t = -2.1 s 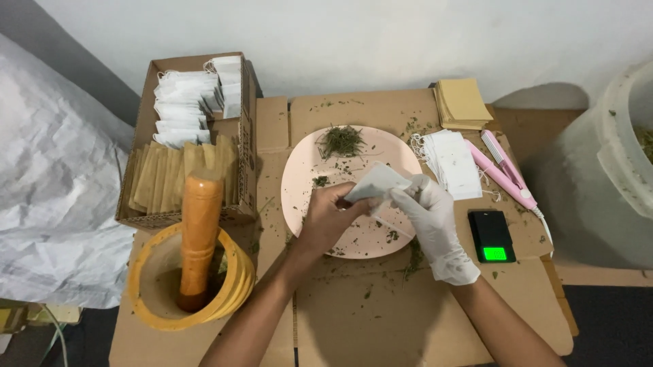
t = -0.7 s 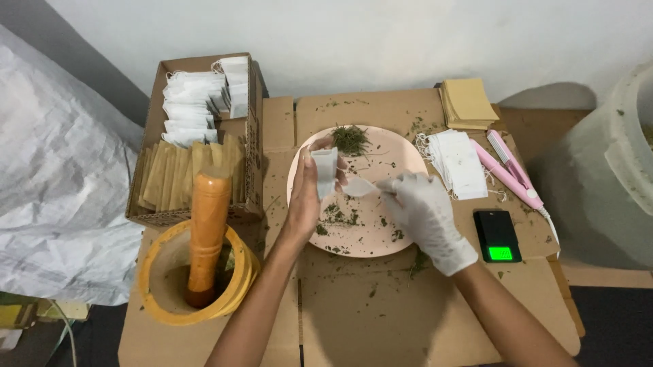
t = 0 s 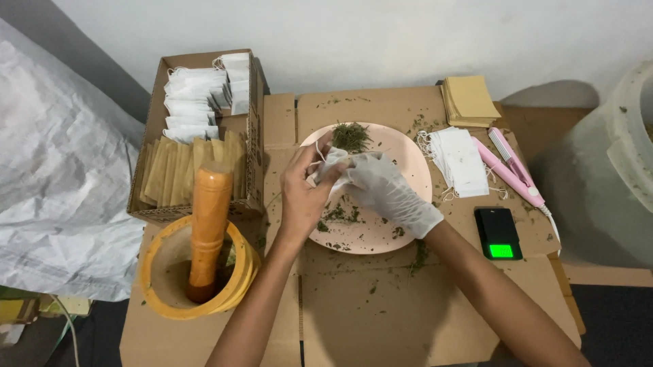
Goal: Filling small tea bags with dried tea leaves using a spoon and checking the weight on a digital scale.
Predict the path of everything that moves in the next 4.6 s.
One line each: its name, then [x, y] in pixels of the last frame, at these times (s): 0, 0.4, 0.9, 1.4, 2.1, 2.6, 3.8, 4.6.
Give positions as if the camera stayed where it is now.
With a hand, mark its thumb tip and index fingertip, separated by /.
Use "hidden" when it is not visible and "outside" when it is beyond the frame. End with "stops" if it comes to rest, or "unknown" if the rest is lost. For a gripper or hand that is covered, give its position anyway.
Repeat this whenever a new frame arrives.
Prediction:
white drawstring tea bag: [332, 167] [325, 167] [322, 167] [315, 165] [317, 166] [329, 169] [322, 166] [311, 161]
white plastic spoon: [368, 201] [360, 212] [356, 193] [373, 188] [353, 226] [401, 174] [379, 175] [370, 182]
left hand: [349, 165]/[330, 131] [347, 165]/[329, 138] [342, 167]/[323, 142] [337, 164]/[313, 138] [337, 163]/[314, 138] [351, 172]/[327, 145] [334, 159]/[314, 150] [327, 155]/[302, 149]
right hand: [346, 184]/[343, 181] [366, 214]/[365, 211] [363, 194]/[358, 190] [378, 188]/[369, 182] [358, 230]/[353, 222] [413, 179]/[406, 174] [387, 182]/[387, 178] [375, 187]/[383, 193]

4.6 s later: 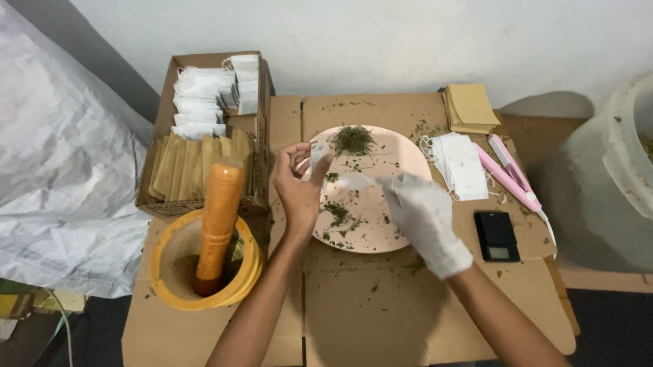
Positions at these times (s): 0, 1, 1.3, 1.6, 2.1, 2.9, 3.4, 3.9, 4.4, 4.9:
white drawstring tea bag: [318, 160] [323, 163] [323, 163] [330, 164] [349, 176] [355, 184] [408, 196] [448, 203] [495, 199] [490, 202]
white plastic spoon: [375, 181] [377, 225] [357, 226] [390, 190] [392, 163] [382, 199] stops
left hand: [334, 154]/[309, 148] [341, 159]/[316, 151] [340, 159]/[314, 150] [349, 164]/[324, 153] [373, 179]/[347, 158] [346, 157]/[352, 158] [415, 219]/[410, 199] [441, 213]/[433, 214] [489, 207]/[476, 204] [484, 206]/[469, 208]
right hand: [380, 187]/[387, 193] [393, 234]/[382, 232] [364, 235]/[361, 225] [406, 200]/[405, 199] [401, 165]/[403, 162] [388, 204]/[384, 183] [418, 208]/[415, 200] [519, 233]/[512, 220] [530, 267]/[511, 250] [483, 258]/[542, 225]

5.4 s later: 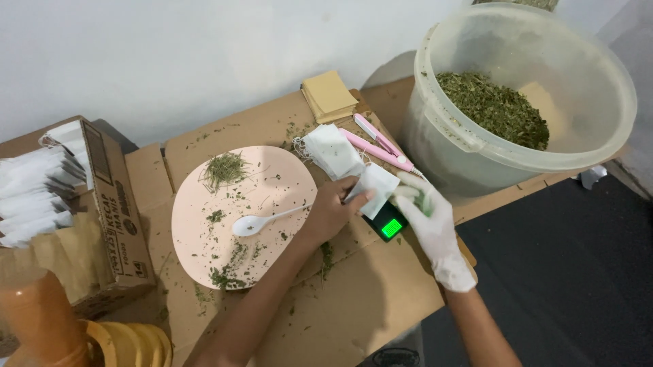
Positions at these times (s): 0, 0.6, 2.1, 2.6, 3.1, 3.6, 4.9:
white drawstring tea bag: [374, 190] [383, 190] [380, 196] [369, 189] [235, 215] [186, 231] [165, 227]
white plastic spoon: [269, 219] [269, 219] [269, 219] [269, 219] [269, 219] [251, 231] [245, 229]
left hand: [367, 193]/[366, 190] [361, 187]/[365, 179] [359, 189]/[361, 183] [342, 187]/[333, 157] [226, 215]/[229, 219] [184, 231]/[175, 242] [186, 226]/[149, 213]
right hand: [396, 200]/[402, 175] [398, 190]/[404, 177] [410, 185]/[409, 179] [382, 185]/[382, 170] [283, 196]/[272, 186] [269, 231]/[267, 228] [257, 230]/[262, 234]

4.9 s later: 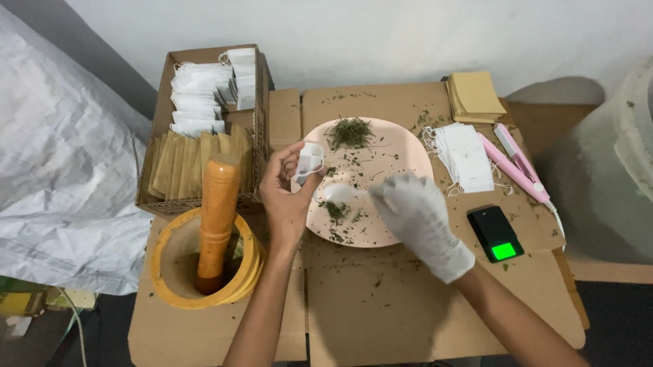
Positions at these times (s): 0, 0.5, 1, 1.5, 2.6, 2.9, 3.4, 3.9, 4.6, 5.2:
white drawstring tea bag: [309, 163] [308, 161] [308, 161] [306, 162] [308, 161] [308, 162] [309, 163] [310, 163] [330, 174] [330, 170]
white plastic spoon: [362, 193] [357, 158] [346, 170] [370, 146] [354, 186] [348, 185] [376, 209] [365, 208] [381, 155] [375, 155]
left hand: [328, 169]/[303, 146] [323, 170]/[296, 143] [323, 169]/[298, 142] [321, 170]/[297, 142] [322, 169]/[298, 143] [324, 171]/[299, 143] [326, 172]/[302, 144] [324, 172]/[300, 144] [346, 187]/[327, 152] [342, 185]/[320, 151]
right hand: [376, 198]/[377, 204] [363, 155]/[360, 159] [356, 175]/[355, 175] [382, 143]/[382, 148] [368, 185]/[363, 182] [360, 181]/[353, 172] [393, 216]/[388, 220] [381, 214]/[373, 210] [403, 156]/[397, 153] [385, 169]/[397, 177]

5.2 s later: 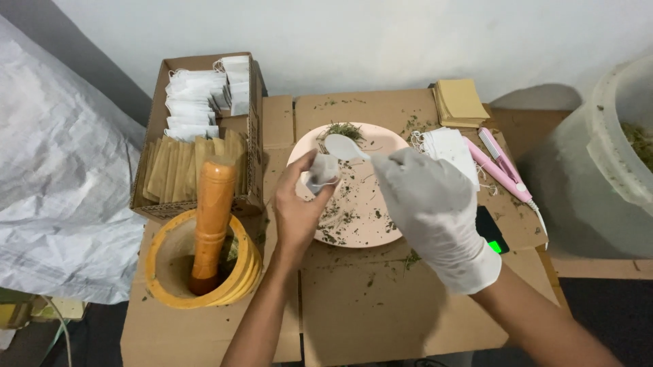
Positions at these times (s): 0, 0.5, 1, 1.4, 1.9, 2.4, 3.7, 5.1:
white drawstring tea bag: [323, 172] [298, 164] [298, 163] [302, 163] [303, 162] [306, 164] [315, 170] [310, 167]
white plastic spoon: [366, 157] [354, 213] [351, 164] [360, 170] [368, 213] [355, 210] [401, 193] [362, 239]
left hand: [335, 187]/[313, 154] [315, 173]/[287, 149] [316, 170]/[287, 146] [317, 173]/[291, 147] [319, 171]/[291, 147] [321, 174]/[294, 149] [326, 183]/[300, 150] [322, 176]/[298, 148]
right hand: [376, 169]/[387, 178] [362, 219]/[363, 219] [357, 165]/[351, 166] [375, 170]/[363, 169] [381, 221]/[376, 217] [370, 218]/[362, 211] [420, 196]/[416, 191] [378, 246]/[368, 232]

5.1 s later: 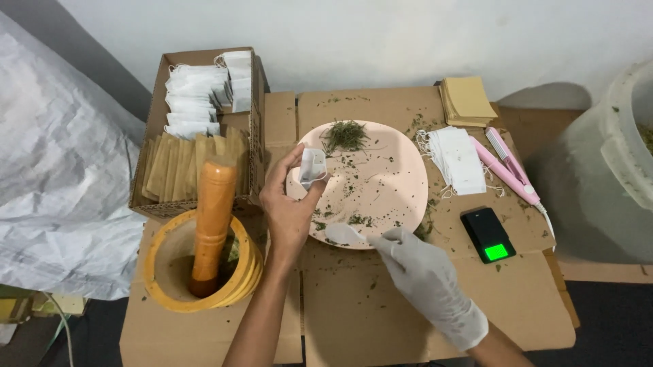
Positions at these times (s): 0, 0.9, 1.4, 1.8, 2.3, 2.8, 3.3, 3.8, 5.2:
white drawstring tea bag: [312, 167] [308, 166] [306, 164] [308, 165] [310, 166] [311, 167] [311, 167] [329, 175] [495, 213]
white plastic spoon: [365, 241] [355, 204] [357, 192] [378, 199] [369, 227] [383, 206] [352, 210] [390, 155] [409, 201]
left hand: [325, 176]/[300, 147] [322, 176]/[295, 145] [323, 173]/[295, 144] [322, 175]/[294, 145] [325, 175]/[297, 144] [324, 178]/[298, 146] [325, 177]/[299, 146] [344, 190]/[322, 154] [515, 234]/[475, 230]
right hand: [381, 248]/[372, 234] [365, 213]/[364, 216] [371, 185]/[364, 186] [393, 197]/[384, 194] [380, 238]/[377, 233] [396, 215]/[386, 209] [362, 211]/[353, 205] [407, 168]/[398, 160] [501, 227]/[504, 223]

